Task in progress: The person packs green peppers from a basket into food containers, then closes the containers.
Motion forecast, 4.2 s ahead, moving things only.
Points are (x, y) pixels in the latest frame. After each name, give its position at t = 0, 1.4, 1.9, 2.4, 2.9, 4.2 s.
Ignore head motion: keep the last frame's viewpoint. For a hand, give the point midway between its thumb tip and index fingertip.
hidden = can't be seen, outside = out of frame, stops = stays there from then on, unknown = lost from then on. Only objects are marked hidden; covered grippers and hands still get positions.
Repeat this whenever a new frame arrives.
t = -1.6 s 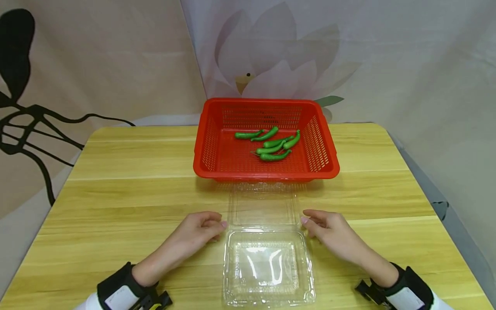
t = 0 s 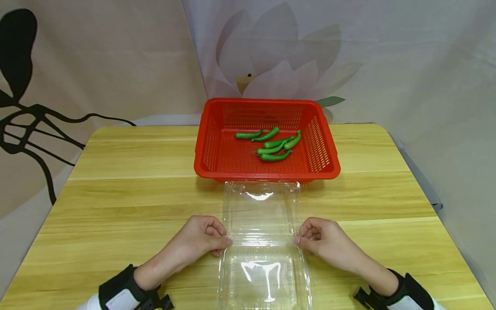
clear plastic clamshell container: (263, 255) (258, 235) (254, 229) (250, 229) (246, 227) (244, 226)
left hand: (227, 240) (224, 228) (222, 224) (217, 222) (212, 221) (209, 221)
right hand: (294, 241) (285, 218) (280, 208) (283, 205) (289, 203) (292, 136)

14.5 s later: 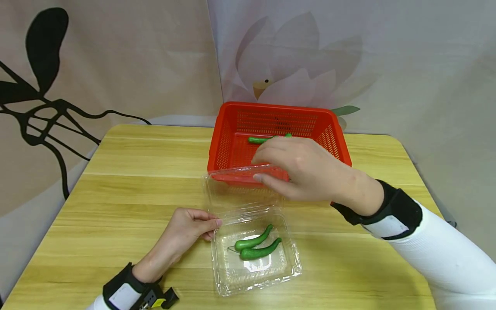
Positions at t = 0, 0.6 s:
right hand: (252, 175) (269, 121)

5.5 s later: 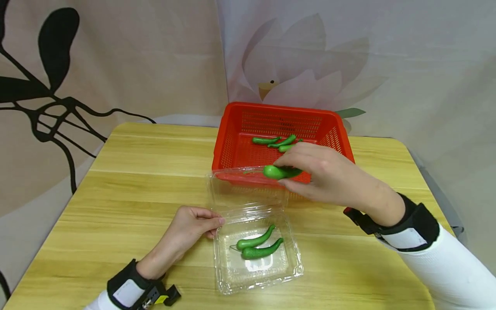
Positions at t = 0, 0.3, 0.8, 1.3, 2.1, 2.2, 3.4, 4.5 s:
green pepper with thin stem: (281, 172) (265, 201) (254, 229) (250, 243) (253, 267) (260, 273) stops
right hand: (275, 179) (261, 207) (251, 234) (253, 246) (256, 264) (256, 264) (253, 208) (267, 131)

